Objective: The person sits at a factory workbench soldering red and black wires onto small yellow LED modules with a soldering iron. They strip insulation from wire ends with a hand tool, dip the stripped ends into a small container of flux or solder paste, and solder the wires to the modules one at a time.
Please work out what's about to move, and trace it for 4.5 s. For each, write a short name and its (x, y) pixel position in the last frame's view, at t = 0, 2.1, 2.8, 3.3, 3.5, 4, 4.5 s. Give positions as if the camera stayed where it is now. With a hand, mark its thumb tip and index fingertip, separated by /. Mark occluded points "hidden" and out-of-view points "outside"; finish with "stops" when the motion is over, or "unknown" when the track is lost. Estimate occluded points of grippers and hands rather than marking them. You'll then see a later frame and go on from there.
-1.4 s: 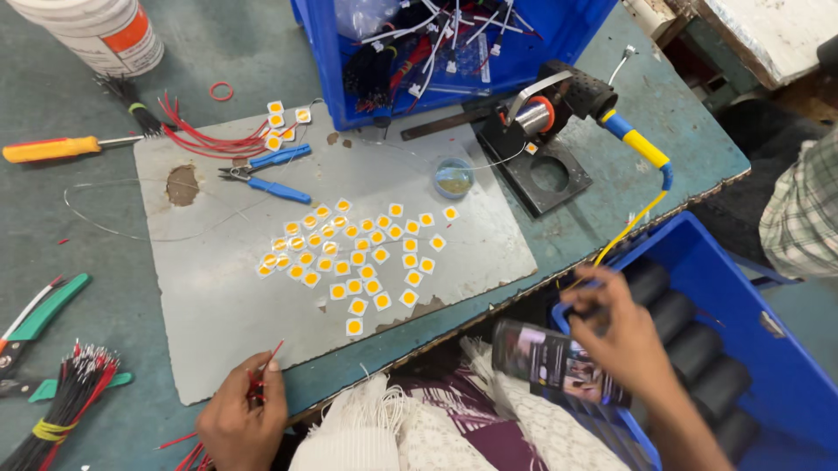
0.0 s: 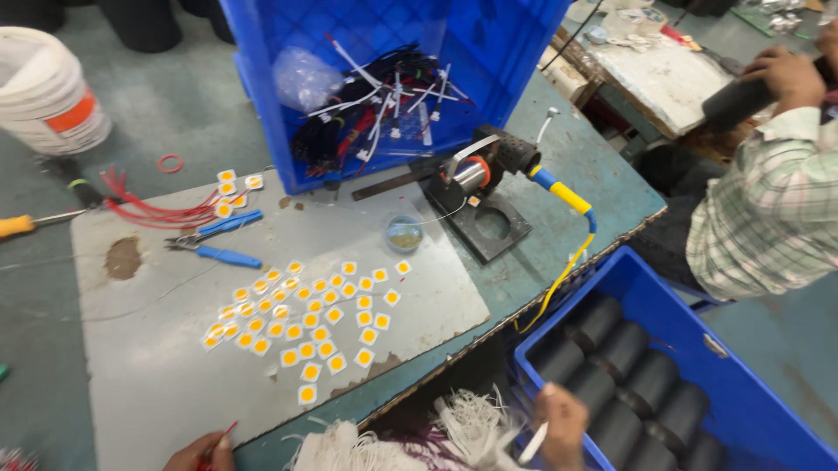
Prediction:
black smartphone: (533, 442) (352, 114) (351, 106) stops
bunch of red wires: (209, 455) hidden (233, 463) (191, 457) (186, 456) (256, 428) (266, 433)
right hand: (548, 380)/(539, 405) (364, 157)/(337, 121) (477, 11)/outside (731, 327)/(703, 273) (617, 385)/(579, 349) (376, 368)/(368, 363) (362, 377)/(354, 361)

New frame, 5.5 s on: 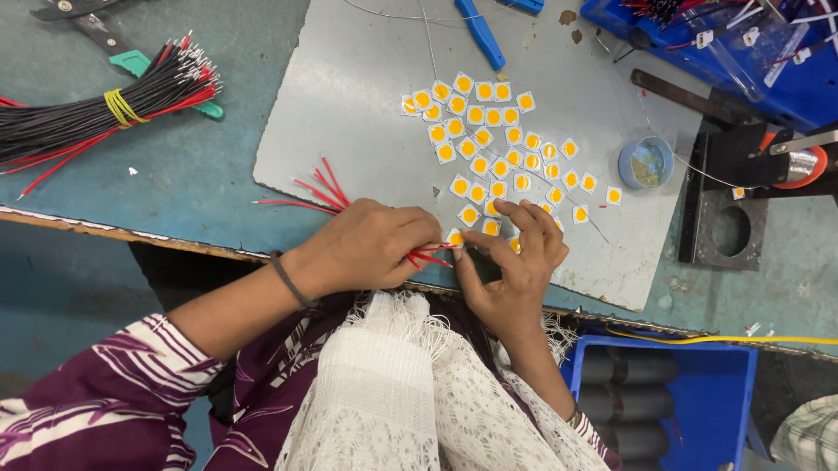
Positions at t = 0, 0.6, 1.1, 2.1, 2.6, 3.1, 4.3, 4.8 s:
yellow and blue soldering iron: outside outside outside outside outside outside (596, 301) (607, 311)
bunch of red wires: (373, 232) (374, 233) (376, 228) (351, 216) (344, 213) (370, 219) (384, 221) (383, 221)
yellow LED module: (454, 239) (454, 241) (457, 239) (436, 232) (434, 231) (452, 234) (461, 231) (461, 231)
left hand: (426, 254)/(428, 240) (423, 264)/(436, 237) (431, 254)/(445, 229) (401, 242)/(401, 230) (394, 236)/(392, 230) (423, 248)/(435, 228) (435, 259)/(452, 223) (434, 260)/(452, 223)
right hand: (458, 254)/(466, 236) (457, 254)/(464, 236) (601, 266)/(611, 257) (782, 237)/(807, 239) (831, 238)/(828, 241) outside (586, 266)/(588, 259) (592, 274)/(594, 267)

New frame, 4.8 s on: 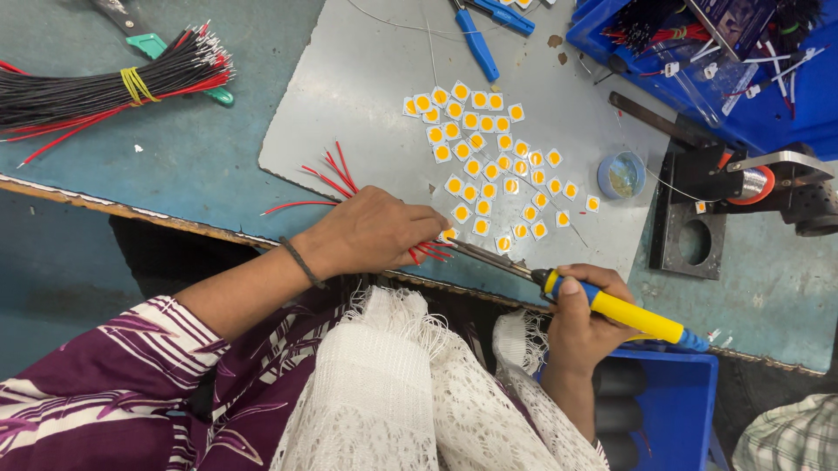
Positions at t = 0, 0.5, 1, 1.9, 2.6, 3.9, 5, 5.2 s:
yellow and blue soldering iron: (589, 296) (611, 298) (525, 231) (487, 227) (480, 239) (586, 296) (611, 284) (590, 267)
bunch of red wires: (373, 222) (372, 223) (325, 168) (365, 211) (368, 223) (370, 228) (370, 226) (354, 202)
yellow LED module: (449, 234) (448, 235) (377, 105) (380, 93) stops
yellow LED module: (461, 213) (461, 213) (461, 213) (447, 212) (444, 221) (447, 222) (446, 222) (433, 153)
left hand: (421, 262)/(440, 227) (422, 251)/(434, 231) (370, 145)/(371, 133) (415, 229)/(410, 218) (412, 250)/(413, 233) (418, 247)/(414, 237) (417, 247)/(414, 237) (406, 198)/(412, 185)
right hand: (571, 280)/(572, 274) (599, 282)/(608, 273) (497, 232)/(512, 208) (447, 231)/(474, 200) (444, 240)/(470, 211) (570, 278)/(570, 272) (598, 265)/(592, 259) (579, 276)/(583, 236)

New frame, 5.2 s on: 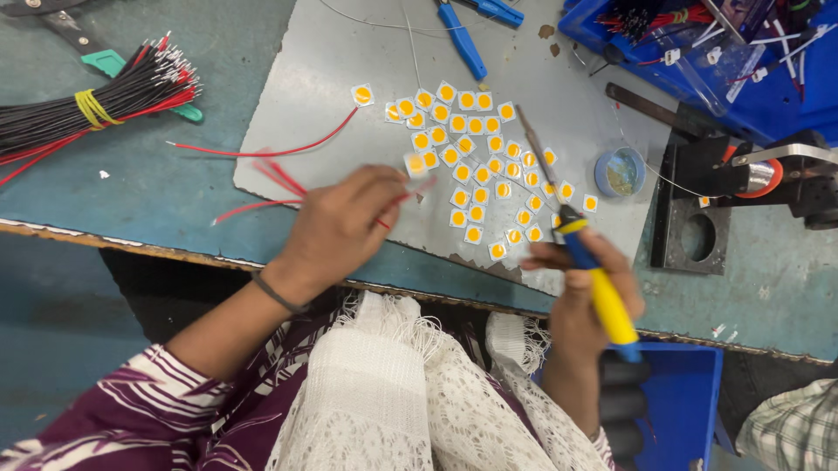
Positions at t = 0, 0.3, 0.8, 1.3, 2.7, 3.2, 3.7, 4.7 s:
yellow and blue soldering iron: (589, 268) (494, 243) (475, 225) (471, 233) (473, 236) (507, 248) (619, 300) (570, 299)
bunch of red wires: (343, 209) (341, 200) (349, 197) (357, 210) (356, 227) stops
yellow LED module: (458, 218) (458, 218) (444, 219) (435, 226) stops
left hand: (397, 202)/(402, 189) (394, 195)/(395, 184) (394, 206)/(403, 190) (404, 225)/(409, 211) (403, 245)/(404, 231) (407, 252)/(411, 237) stops
right hand: (577, 278)/(582, 235) (472, 242)/(480, 221) (439, 228)/(458, 194) (443, 233)/(452, 209) (439, 241)/(455, 212) (474, 239)/(494, 216) (622, 290)/(616, 269) (546, 289)/(543, 274)

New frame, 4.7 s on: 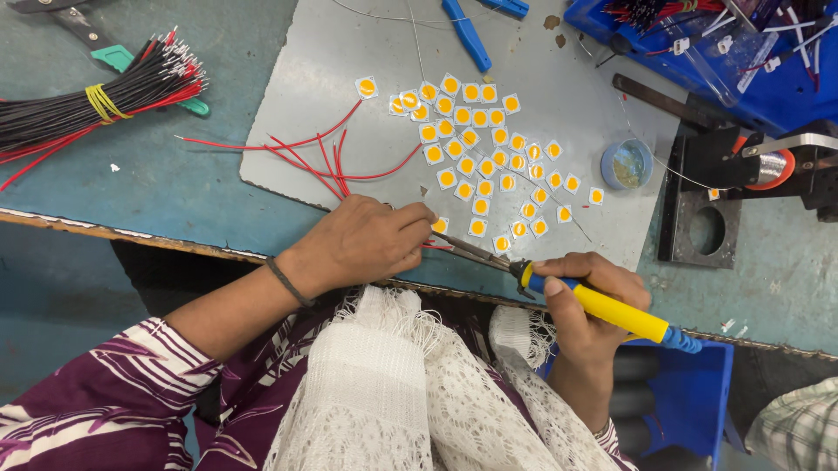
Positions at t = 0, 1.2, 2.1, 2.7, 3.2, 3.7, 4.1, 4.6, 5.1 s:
yellow and blue soldering iron: (576, 293) (609, 260) (483, 220) (483, 222) (486, 236) (625, 298) (592, 295) (581, 300) (603, 302)
bunch of red wires: (367, 222) (368, 221) (352, 195) (363, 208) (368, 213) stops
yellow LED module: (439, 225) (439, 226) (418, 145) stops
yellow LED module: (446, 178) (446, 178) (446, 219) (446, 217) (445, 228) stops
left hand: (417, 247)/(411, 234) (419, 245)/(415, 233) (402, 196)/(413, 176) (419, 233)/(416, 225) (421, 241)/(418, 232) (424, 239)/(430, 227) stops
right hand: (552, 283)/(549, 269) (595, 253)/(595, 224) (440, 226)/(469, 198) (448, 226)/(471, 200) (453, 236)/(471, 213) (623, 292)/(626, 266) (576, 283)/(584, 273) (559, 288)/(562, 278) (583, 292)/(589, 278)

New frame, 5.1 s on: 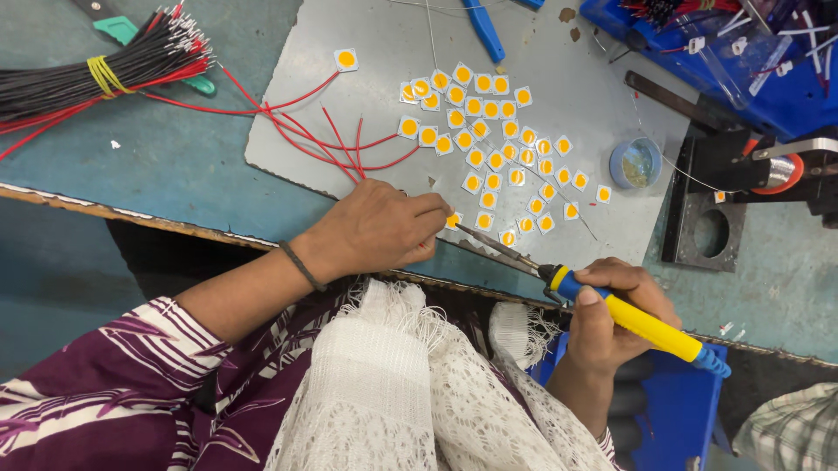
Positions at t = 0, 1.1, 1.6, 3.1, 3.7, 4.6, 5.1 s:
yellow and blue soldering iron: (605, 301) (633, 301) (534, 241) (487, 242) (627, 315) (577, 311) (591, 315)
bunch of red wires: (375, 205) (369, 204) (360, 181) (364, 211) (367, 209) stops
yellow LED module: (452, 220) (447, 221) (437, 144) stops
yellow LED module: (484, 220) (484, 220) (484, 220) (443, 227) (445, 226) stops
left hand: (429, 234)/(435, 219) (425, 234)/(423, 224) (414, 198)/(415, 176) (414, 239)/(418, 226) (414, 236)/(418, 226) (415, 240)/(424, 226) (420, 247)/(433, 227)
right hand: (585, 291)/(592, 276) (630, 311)/(645, 271) (498, 235)/(528, 214) (450, 236)/(482, 213) (624, 312)/(628, 284) (555, 291)/(559, 281) (570, 293)/(574, 288)

